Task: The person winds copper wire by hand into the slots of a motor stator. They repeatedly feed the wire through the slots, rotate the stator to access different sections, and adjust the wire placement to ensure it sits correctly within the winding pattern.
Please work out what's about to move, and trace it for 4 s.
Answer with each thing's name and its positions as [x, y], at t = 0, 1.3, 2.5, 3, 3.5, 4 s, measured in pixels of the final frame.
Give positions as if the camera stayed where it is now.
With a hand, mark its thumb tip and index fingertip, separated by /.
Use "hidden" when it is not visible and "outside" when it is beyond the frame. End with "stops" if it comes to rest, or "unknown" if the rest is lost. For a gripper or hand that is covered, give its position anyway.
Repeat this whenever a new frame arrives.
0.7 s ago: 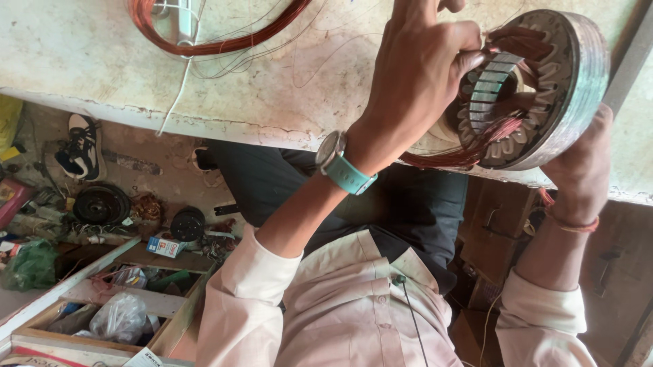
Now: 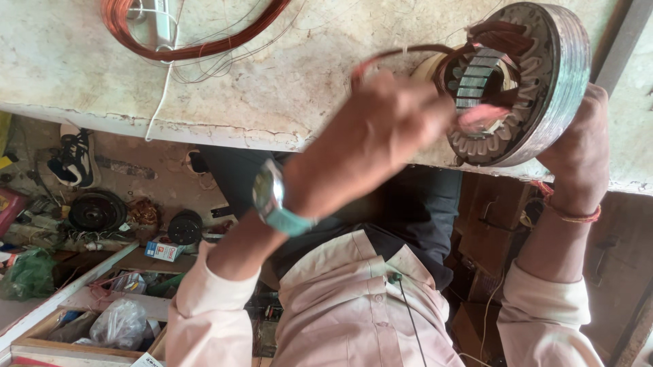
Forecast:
left hand: [435, 113]/[440, 112] [443, 106]/[459, 75] [428, 100]/[436, 97] [436, 99]/[435, 99] [436, 103]/[439, 96] [439, 110]/[442, 97]
right hand: [508, 111]/[518, 95] [485, 119]/[499, 102] [484, 115]/[498, 93] [485, 125]/[521, 89] [490, 121]/[542, 87] [489, 119]/[527, 89]

